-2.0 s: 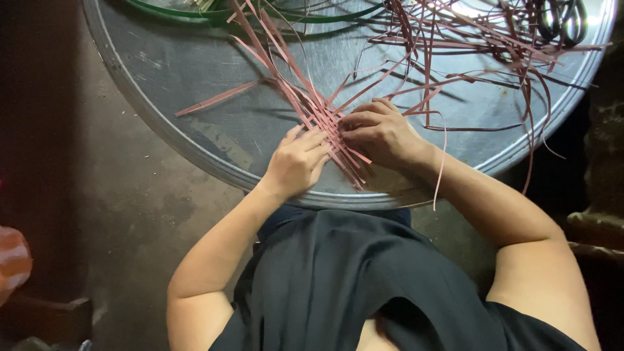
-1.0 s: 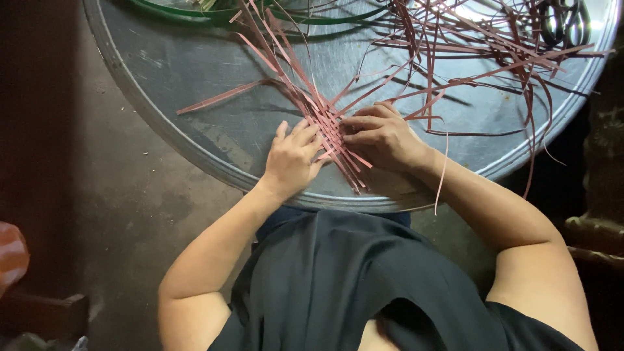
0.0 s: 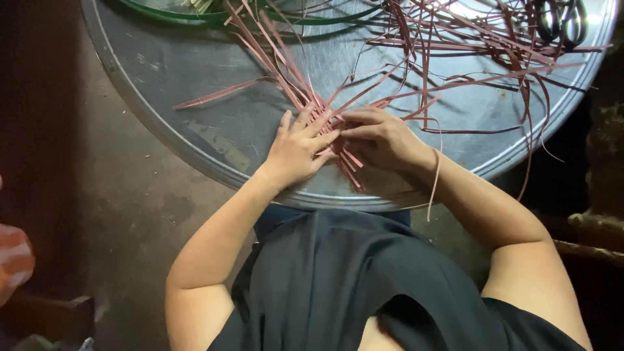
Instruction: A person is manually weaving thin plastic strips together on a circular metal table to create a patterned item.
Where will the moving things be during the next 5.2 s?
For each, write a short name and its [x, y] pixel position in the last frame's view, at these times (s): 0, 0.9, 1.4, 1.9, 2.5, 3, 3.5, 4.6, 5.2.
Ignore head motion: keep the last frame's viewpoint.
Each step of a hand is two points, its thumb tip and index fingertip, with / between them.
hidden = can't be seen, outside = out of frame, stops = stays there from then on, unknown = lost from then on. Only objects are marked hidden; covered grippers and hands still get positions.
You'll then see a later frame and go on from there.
right hand: [344, 141]/[340, 135] [364, 156]/[357, 145] [374, 160]/[371, 154] [363, 166]/[356, 149] [362, 159]/[356, 145] [344, 134]/[345, 120] [345, 138]/[344, 127] [361, 153]/[360, 143] [358, 145]/[356, 140]

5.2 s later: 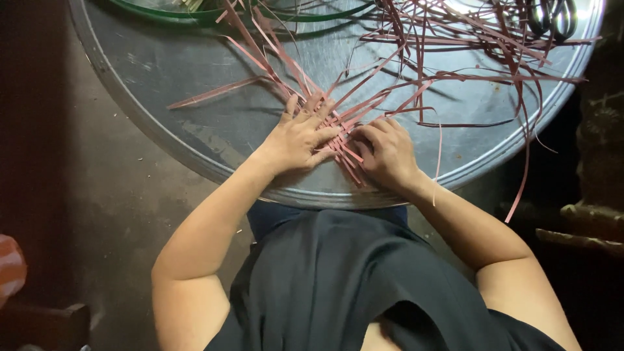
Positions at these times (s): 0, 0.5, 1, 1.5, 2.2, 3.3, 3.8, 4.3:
woven pink strip piece: [329, 125] [328, 124] [326, 125] [325, 127] [327, 129] [313, 124] stops
left hand: [337, 155]/[337, 131] [337, 154]/[338, 131] [337, 154]/[338, 129] [338, 155]/[338, 116] [336, 156]/[337, 119] [326, 129]/[322, 96] [316, 141]/[302, 126] [319, 142]/[303, 120]
right hand: [354, 141]/[351, 136] [354, 141]/[351, 134] [351, 144]/[349, 137] [349, 146]/[348, 139] [347, 148]/[346, 139] [334, 152]/[327, 119] [316, 152]/[324, 114] [320, 154]/[315, 94]

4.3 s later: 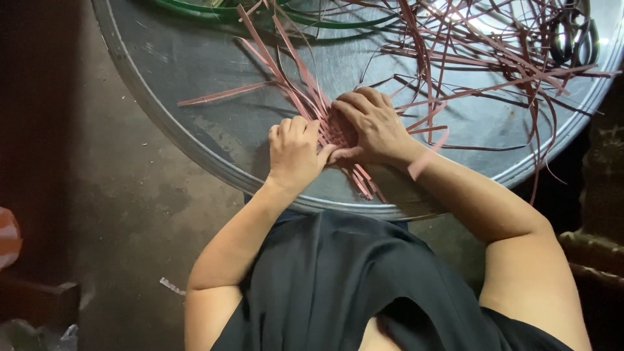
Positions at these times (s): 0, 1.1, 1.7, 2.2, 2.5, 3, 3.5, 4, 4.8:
woven pink strip piece: [330, 132] [331, 132] [335, 133] [326, 121] [318, 123] [317, 124] [312, 121] stops
left hand: [330, 150]/[317, 127] [330, 146]/[320, 132] [334, 148]/[332, 126] [334, 143]/[321, 115] [320, 143]/[313, 119] [313, 137]/[312, 120] [310, 134]/[303, 112] [308, 130]/[299, 111] [308, 130]/[302, 121]
right hand: [331, 163]/[332, 103] [328, 161]/[341, 119] [339, 156]/[343, 99] [334, 143]/[333, 117] [337, 144]/[328, 117] [340, 144]/[325, 116] [318, 126]/[320, 104] [319, 127]/[323, 105] [318, 125]/[327, 111]

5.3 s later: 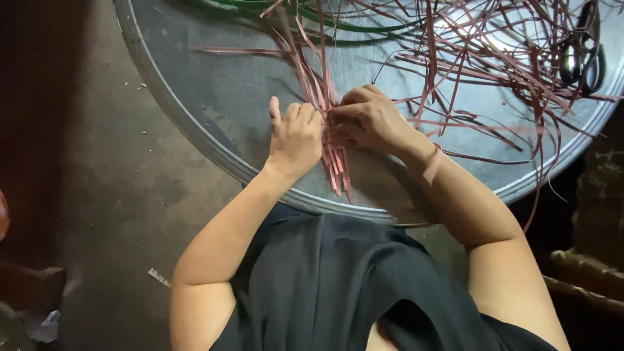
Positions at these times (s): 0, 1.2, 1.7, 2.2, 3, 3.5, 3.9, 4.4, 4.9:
left hand: [317, 124]/[314, 128] [341, 142]/[346, 118] [340, 141]/[347, 118] [342, 144]/[346, 119] [342, 145]/[346, 119] [344, 143]/[348, 118] stops
right hand: [336, 127]/[330, 116] [384, 149]/[412, 85] [448, 113]/[460, 81] [450, 3]/outside outside [567, 197]/[562, 190] [441, 106]/[424, 98] [500, 19]/[494, 32] outside

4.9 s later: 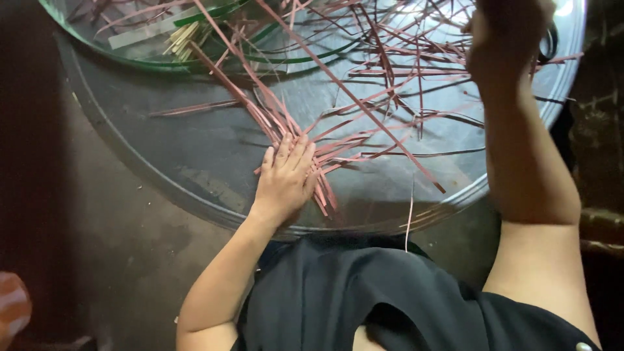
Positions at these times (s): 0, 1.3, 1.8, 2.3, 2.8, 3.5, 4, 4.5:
long pink plastic strip: [351, 96] [357, 72] [315, 64] [322, 69] [371, 197] [353, 179] [349, 175] [358, 157]
left hand: [319, 171]/[313, 144] [319, 171]/[313, 150] [315, 171]/[316, 149] [310, 172]/[316, 148] [320, 166]/[316, 159] [326, 168]/[321, 158] stops
right hand: [421, 2]/[418, 12] [390, 94]/[383, 89] [323, 61]/[327, 54] [328, 80]/[319, 69] [423, 219]/[391, 201] [378, 196]/[372, 183] [363, 185]/[364, 182] [372, 167]/[365, 161]

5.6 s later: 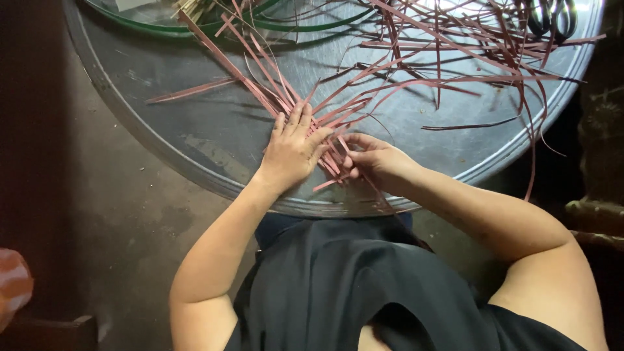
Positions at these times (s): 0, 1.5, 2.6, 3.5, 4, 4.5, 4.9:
woven pink strip piece: [307, 132] [312, 131] [317, 135] stops
long pink plastic strip: [349, 152] [354, 139] [357, 134] [356, 133] [356, 132] [358, 134] [360, 137]
left hand: [331, 147]/[330, 129] [333, 129]/[332, 123] [360, 110]/[359, 106] [355, 108]/[355, 111] [356, 108]/[355, 110] [355, 114]/[353, 116] [357, 113]/[354, 114]
right hand: [346, 153]/[337, 139] [350, 140]/[348, 122] [362, 142]/[349, 128] [359, 138]/[358, 121] [358, 138]/[358, 122] [365, 142]/[362, 119] [356, 137]/[356, 110]

